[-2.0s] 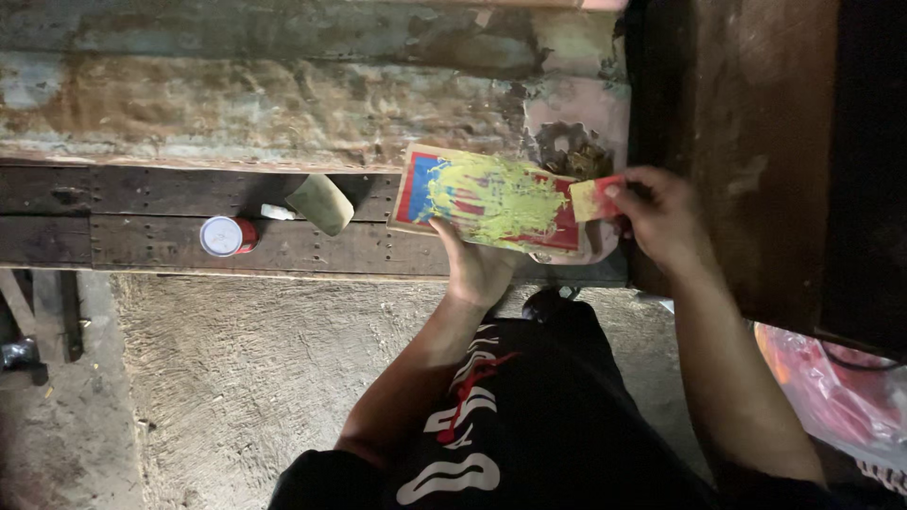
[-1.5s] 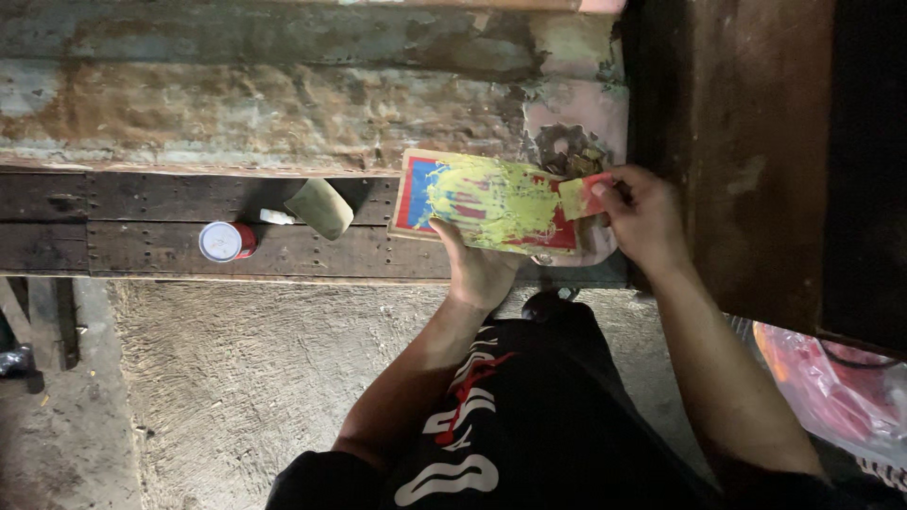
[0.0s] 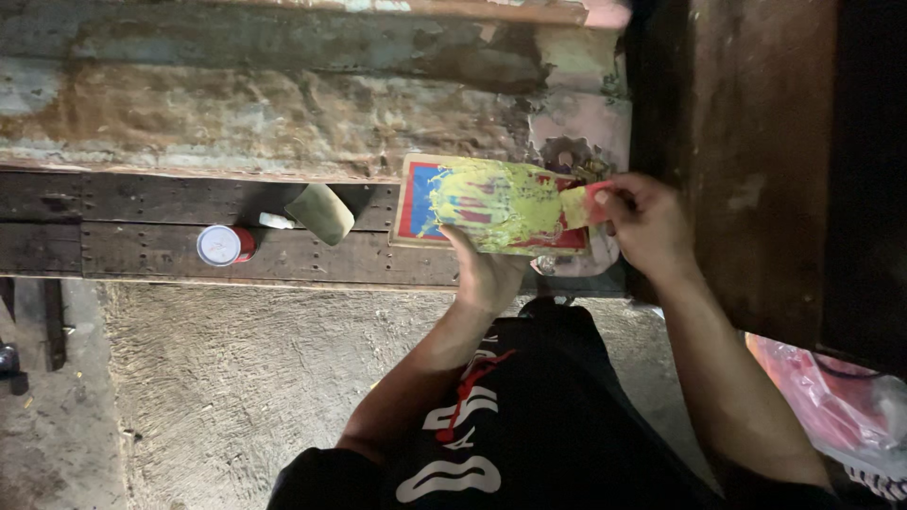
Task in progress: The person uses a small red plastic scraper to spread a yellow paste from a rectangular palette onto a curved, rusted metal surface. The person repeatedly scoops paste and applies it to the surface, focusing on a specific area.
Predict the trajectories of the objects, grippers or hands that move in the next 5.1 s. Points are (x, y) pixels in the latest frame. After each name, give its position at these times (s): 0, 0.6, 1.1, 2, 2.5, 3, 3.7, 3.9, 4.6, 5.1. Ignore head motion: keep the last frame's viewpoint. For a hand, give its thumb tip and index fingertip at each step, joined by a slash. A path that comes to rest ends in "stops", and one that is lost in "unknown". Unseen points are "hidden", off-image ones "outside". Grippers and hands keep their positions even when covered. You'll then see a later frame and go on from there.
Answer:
small red plastic scraper: (587, 204) (574, 213) (577, 212) (566, 207) (558, 208) (551, 211) (552, 217) (553, 215) (534, 215) (526, 228)
left hand: (442, 229)/(499, 186) (442, 228)/(502, 186) (444, 226)/(504, 184) (441, 230)/(505, 183) (444, 228)/(506, 188) (447, 226)/(516, 193) (428, 231)/(472, 194) (435, 235)/(482, 194) (462, 234)/(512, 209) (461, 221)/(519, 201)
right hand: (600, 197)/(596, 194) (573, 208)/(567, 203) (591, 205)/(586, 196) (578, 207)/(571, 200) (567, 202)/(560, 196) (564, 207)/(558, 198) (558, 211)/(554, 206) (561, 207)/(558, 202) (545, 206)/(539, 198) (537, 218)/(534, 204)

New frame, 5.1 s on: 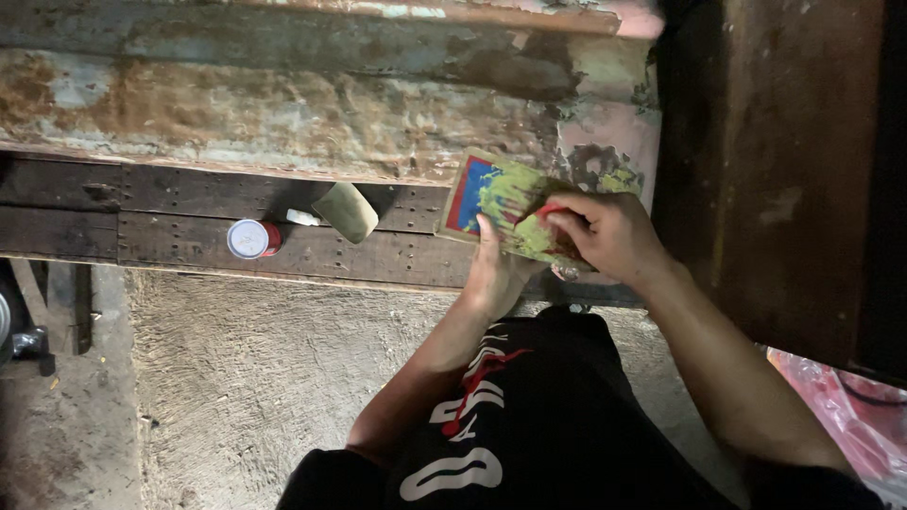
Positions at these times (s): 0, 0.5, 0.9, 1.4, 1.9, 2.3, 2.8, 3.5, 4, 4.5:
red and blue rectangular cardboard palette: (516, 211) (512, 211) (435, 205) (422, 218) (426, 218) (424, 221) (418, 223) (418, 225) (436, 205) (428, 219)
small red plastic scraper: (540, 227) (558, 233) (650, 188) (624, 216) (607, 227) (630, 220) (622, 231) (624, 199) (627, 230) (626, 230)
left hand: (475, 217)/(534, 200) (467, 213)/(514, 200) (385, 223)/(424, 187) (375, 233)/(407, 200) (380, 233)/(414, 203) (377, 232)/(406, 203) (374, 235)/(403, 206) (368, 240)/(401, 208) (379, 223)/(417, 184) (373, 239)/(410, 199)
right hand: (551, 217)/(548, 202) (568, 224)/(556, 216) (666, 199)/(662, 178) (633, 226)/(637, 211) (617, 243)/(616, 235) (648, 237)/(649, 227) (627, 248)/(621, 237) (638, 217)/(642, 210) (631, 243)/(634, 234) (634, 241)/(630, 230)

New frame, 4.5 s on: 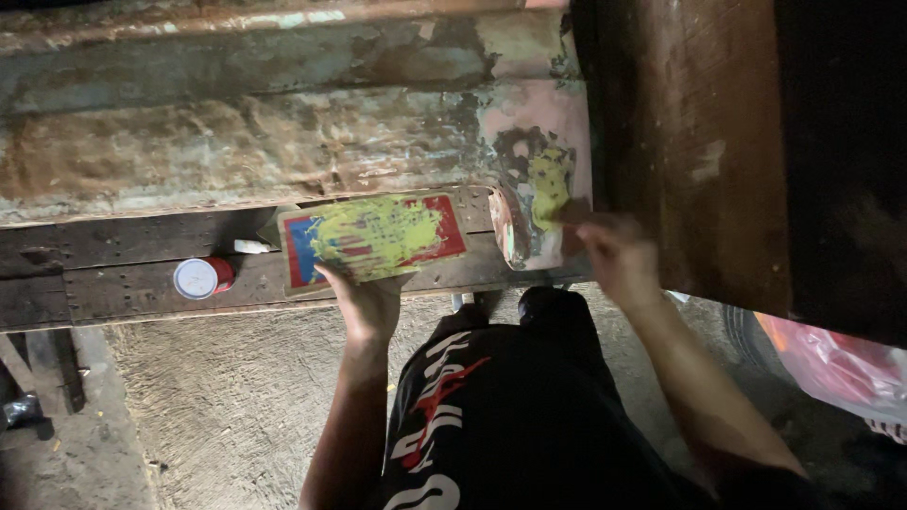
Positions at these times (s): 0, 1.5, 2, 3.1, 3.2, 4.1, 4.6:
red and blue rectangular cardboard palette: (373, 239) (371, 243) (369, 243) (389, 149) (390, 148) (411, 180) (403, 199)
small red plastic scraper: (572, 222) (569, 224) (571, 177) (559, 214) (573, 211) (570, 209) (551, 204)
left hand: (315, 269)/(353, 221) (313, 270)/(353, 225) (315, 270)/(352, 223) (343, 161)/(372, 148) (346, 165)/(369, 150) (371, 193)/(417, 198) (364, 220)/(420, 220)
right hand: (582, 232)/(576, 222) (584, 235)/(574, 223) (581, 187)/(586, 175) (576, 231)/(571, 215) (582, 224)/(582, 213) (585, 223)/(565, 204) (564, 220)/(547, 206)

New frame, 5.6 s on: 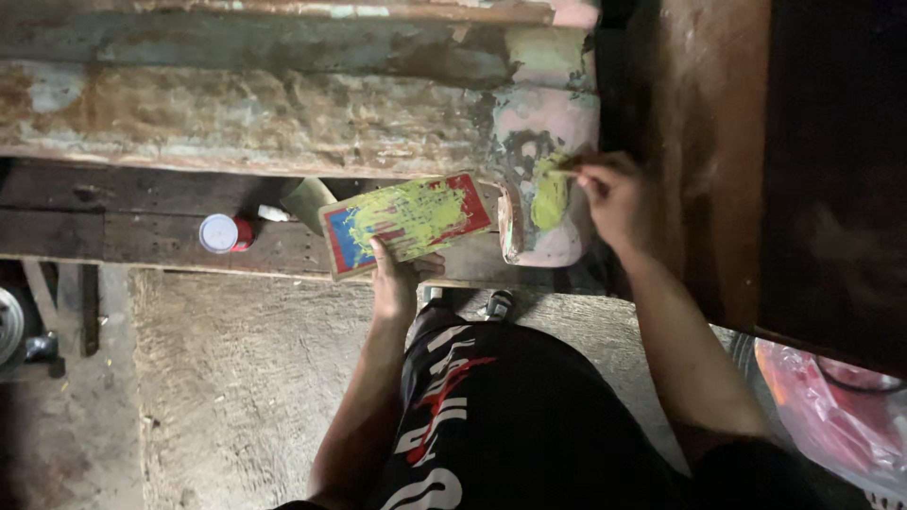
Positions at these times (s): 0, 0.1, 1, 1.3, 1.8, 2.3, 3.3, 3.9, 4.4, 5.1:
red and blue rectangular cardboard palette: (405, 221) (406, 214) (433, 185) (434, 184) (420, 184) (405, 185) (403, 183) (409, 181) (404, 180) (402, 180)
small red plastic scraper: (568, 171) (562, 186) (597, 199) (589, 228) (580, 230) (557, 216) (558, 217) (545, 214) (535, 213) (543, 236)
left hand: (368, 239)/(426, 237) (369, 233)/(423, 229) (396, 193)/(441, 203) (398, 191)/(441, 205) (383, 194)/(432, 201) (374, 200)/(428, 202) (375, 201)/(425, 200) stops
right hand: (581, 181)/(581, 171) (574, 199)/(570, 191) (610, 214)/(614, 202) (597, 249)/(595, 238) (592, 247)/(589, 237) (565, 233)/(566, 222) (567, 240)/(560, 225) (550, 243)/(547, 231) (550, 233)/(542, 223) (554, 254)/(543, 235)

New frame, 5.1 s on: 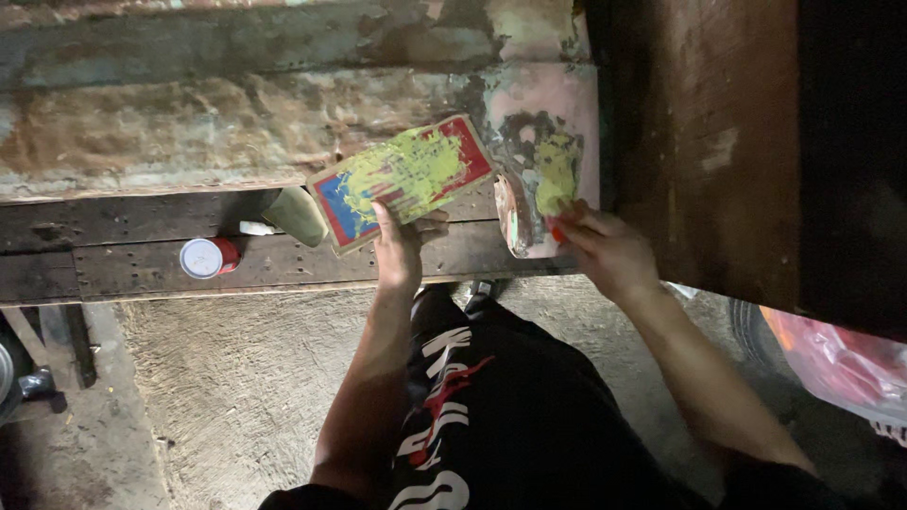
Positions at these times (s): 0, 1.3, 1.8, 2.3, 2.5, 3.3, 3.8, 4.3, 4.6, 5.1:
small red plastic scraper: (557, 228) (586, 196) (573, 224) (573, 195) (584, 217) (609, 162) (614, 147) (580, 164) (578, 167) (588, 214)
right hand: (570, 245)/(556, 227) (609, 208)/(606, 194) (585, 242)/(575, 226) (583, 211)/(574, 202) (590, 238)/(590, 229) (621, 174)/(624, 164) (621, 156)/(627, 143) (591, 176)/(580, 160) (592, 174)/(582, 164) (597, 231)/(582, 218)

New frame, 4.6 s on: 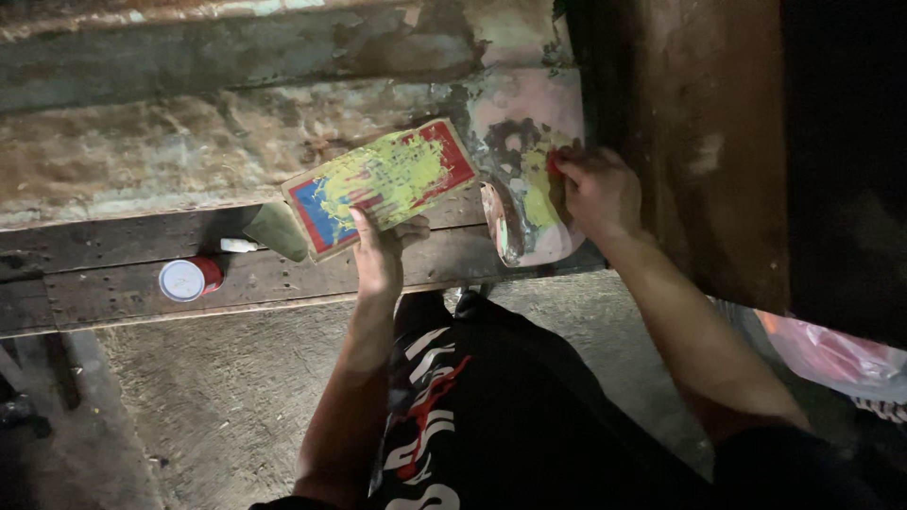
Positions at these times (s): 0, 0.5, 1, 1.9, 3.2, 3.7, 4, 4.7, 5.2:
red and blue rectangular cardboard palette: (378, 187) (386, 182) (380, 194) (385, 166) (382, 177) (382, 183) (377, 182) (382, 185) (384, 192)
small red plastic scraper: (554, 164) (567, 212) (588, 149) (583, 192) (609, 154) (559, 171) (573, 202) (573, 208) (559, 186)
left hand: (349, 211)/(405, 201) (353, 206)/(405, 193) (348, 220)/(408, 209) (353, 189)/(405, 179) (350, 203)/(405, 194) (354, 206)/(406, 197) (351, 207)/(399, 193) (355, 210)/(404, 199) (357, 216)/(406, 205)
right hand: (569, 171)/(558, 161) (576, 228)/(560, 216) (602, 148)/(599, 144) (582, 186)/(581, 188) (618, 163)/(619, 148) (567, 181)/(553, 171) (577, 230)/(568, 215) (582, 231)/(576, 218) (563, 199)/(550, 187)

